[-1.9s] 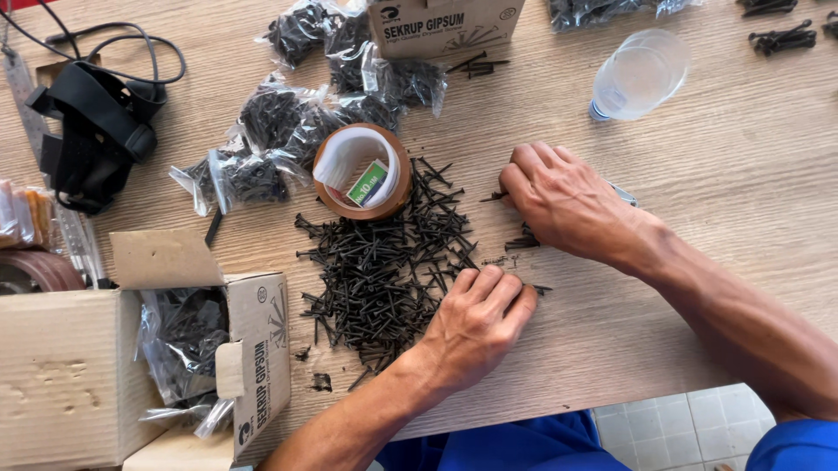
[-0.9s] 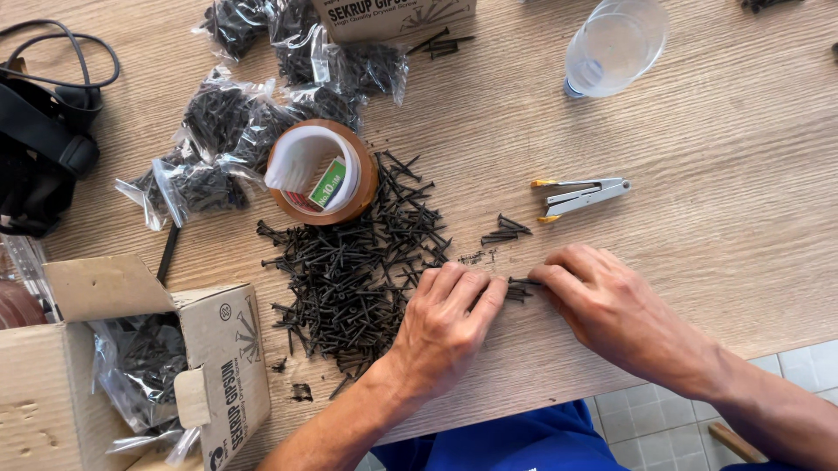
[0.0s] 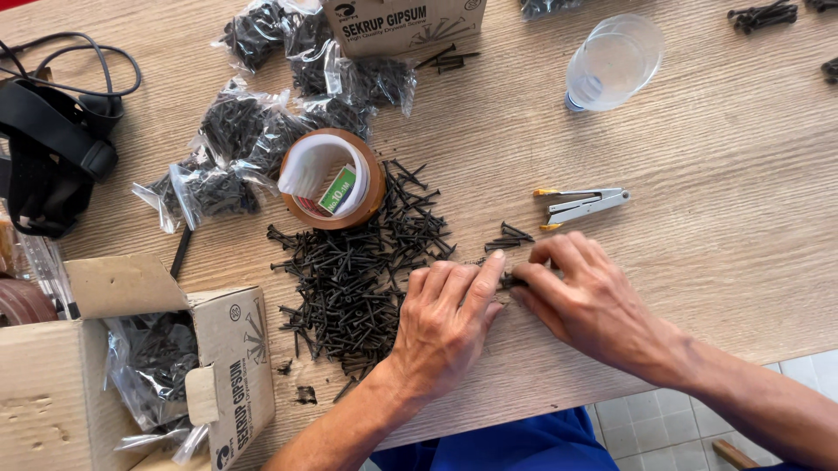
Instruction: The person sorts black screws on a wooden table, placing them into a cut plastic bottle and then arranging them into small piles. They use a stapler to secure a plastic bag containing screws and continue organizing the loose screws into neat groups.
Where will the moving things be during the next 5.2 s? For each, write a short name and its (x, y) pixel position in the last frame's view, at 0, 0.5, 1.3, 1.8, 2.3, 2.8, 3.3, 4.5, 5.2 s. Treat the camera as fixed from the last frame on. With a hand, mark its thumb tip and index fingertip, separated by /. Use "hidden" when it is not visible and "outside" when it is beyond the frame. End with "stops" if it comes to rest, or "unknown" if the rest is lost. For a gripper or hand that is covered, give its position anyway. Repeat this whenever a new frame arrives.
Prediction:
small bunch of black screws: (511, 280) (503, 275) (523, 288) (707, 199) (755, 96) (755, 90) (777, 78) stops
small bunch of black screws: hidden hidden hidden hidden hidden hidden hidden (472, 266) (485, 284)
left hand: (502, 300)/(499, 256) (500, 295)/(489, 249) (509, 306)/(516, 269) (615, 297)/(612, 281) (725, 114)/(740, 92) (743, 116)/(743, 72) (771, 139)/(777, 105) (463, 296)/(455, 290) (457, 299)/(472, 286)
right hand: (517, 287)/(518, 269) (513, 279)/(497, 256) (526, 297)/(521, 272) (711, 213)/(711, 187) (755, 107)/(753, 78) (758, 104)/(759, 65) (803, 99)/(820, 71) (497, 283)/(486, 278) (512, 296)/(512, 291)

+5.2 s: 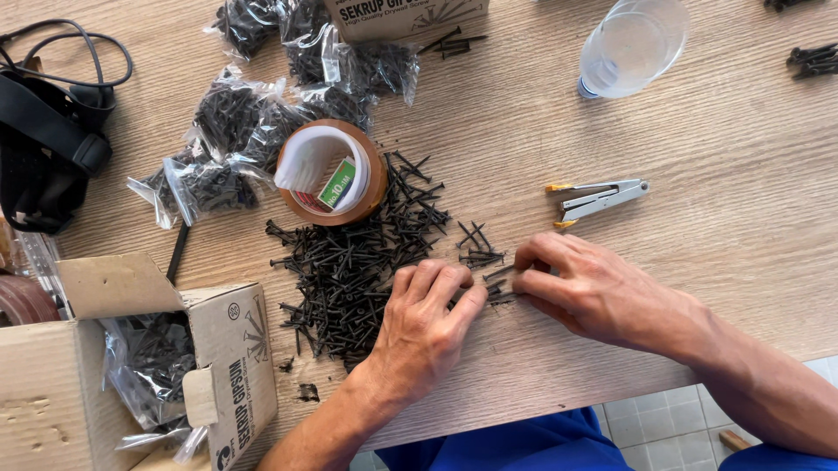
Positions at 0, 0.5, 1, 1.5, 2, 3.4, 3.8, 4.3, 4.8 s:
small bunch of black screws: (495, 281) (491, 288) (491, 288) (495, 296) (499, 298) (516, 305) (688, 274) outside outside
left hand: (466, 296)/(482, 283) (471, 296)/(478, 291) (500, 311)/(483, 285) (482, 302)/(488, 293) (487, 308)/(498, 300) (483, 309)/(491, 298) (580, 308)/(591, 297) (829, 153)/outside outside
right hand: (523, 293)/(523, 288) (517, 309)/(508, 295) (528, 292)/(505, 294) (510, 286)/(491, 281) (493, 261)/(470, 234) (512, 307)/(498, 300) (625, 318)/(593, 299) outside outside

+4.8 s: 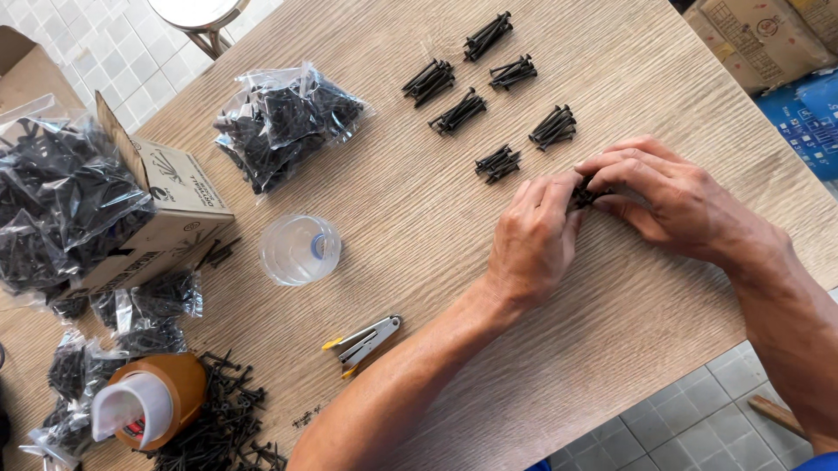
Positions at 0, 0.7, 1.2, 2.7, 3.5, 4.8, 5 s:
small bunch of black screws: (585, 194) (578, 200) (342, 302) hidden hidden hidden hidden
small bunch of black screws: hidden hidden hidden (310, 417) (318, 408) (326, 395) (309, 409)
left hand: (575, 214)/(577, 177) (578, 223)/(576, 167) (239, 431)/(228, 413) (277, 463)/(287, 446) (285, 459)/(296, 442) outside/(268, 463) (249, 470)/(249, 461)
right hand: (602, 199)/(596, 184) (615, 200)/(593, 177) (388, 420)/(366, 413) (328, 418)/(319, 412) (319, 419)/(307, 401) (330, 394)/(309, 388) (308, 420)/(294, 407)

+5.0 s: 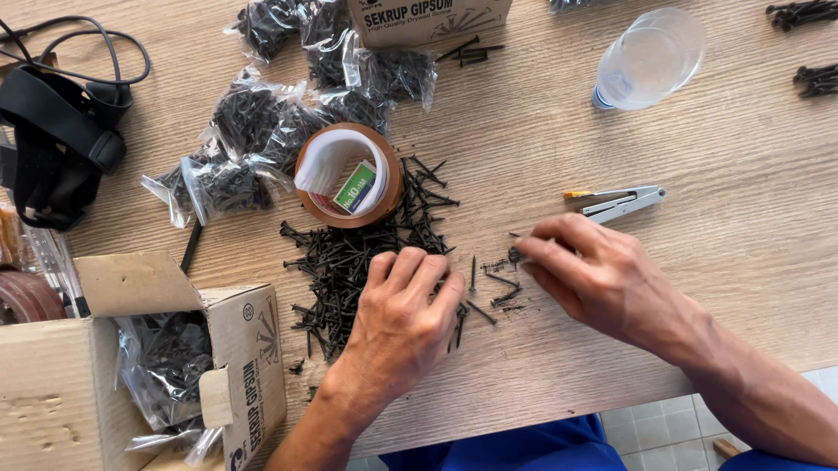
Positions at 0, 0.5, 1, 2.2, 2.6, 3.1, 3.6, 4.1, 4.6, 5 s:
small bunch of black screws: (516, 256) (508, 262) (526, 248) (526, 248) (526, 248) (524, 253) (522, 276) (529, 287) (626, 291) outside
left hand: (448, 289)/(455, 279) (437, 306)/(435, 300) (447, 326)/(440, 332) (443, 323)/(438, 330) (484, 336)/(482, 336) (468, 333)/(463, 336) (506, 296)/(505, 283) (524, 314)/(513, 263) (607, 294)/(601, 288) (785, 248)/(801, 242)
right hand: (528, 262)/(520, 243) (500, 311)/(499, 301) (497, 301)/(490, 298) (508, 337)/(483, 331) (522, 331)/(505, 325) (529, 299)/(538, 282) (531, 295)/(522, 256) (538, 295)/(529, 258) (644, 295)/(615, 275) outside/(825, 227)

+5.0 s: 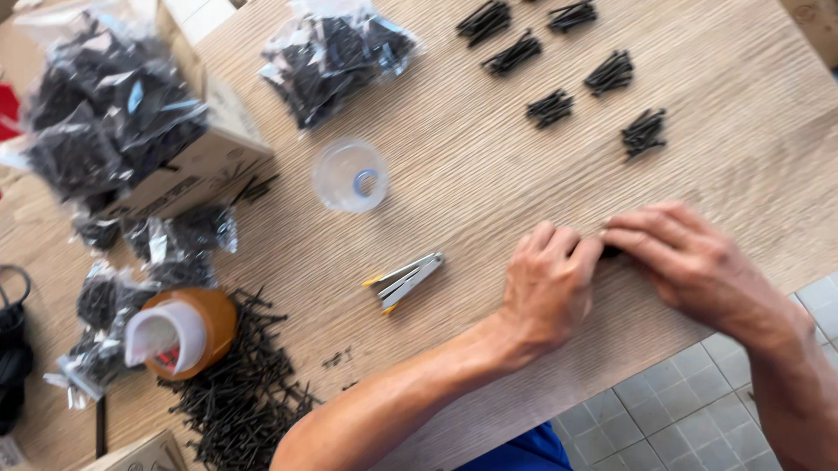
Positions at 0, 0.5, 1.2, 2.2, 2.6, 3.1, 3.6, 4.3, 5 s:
small bunch of black screws: (609, 250) (688, 194) (688, 191) hidden hidden hidden hidden hidden hidden
small bunch of black screws: hidden hidden hidden (317, 380) (339, 360) (331, 364) (349, 368) (365, 357) (328, 366)
left hand: (582, 260)/(594, 250) (659, 218)/(658, 195) (559, 276)/(555, 254) (323, 413)/(301, 392) (329, 398)/(313, 382) (316, 396)/(307, 383) (306, 399)/(300, 386) (314, 400)/(305, 385) (304, 403)/(299, 389)
right hand: (633, 251)/(603, 233) (691, 211)/(672, 181) (592, 285)/(585, 257) (332, 383)/(321, 381) (373, 360)/(355, 356) (341, 393)/(340, 363) (363, 371)/(352, 362) (371, 357)/(372, 347) (342, 375)/(346, 364)

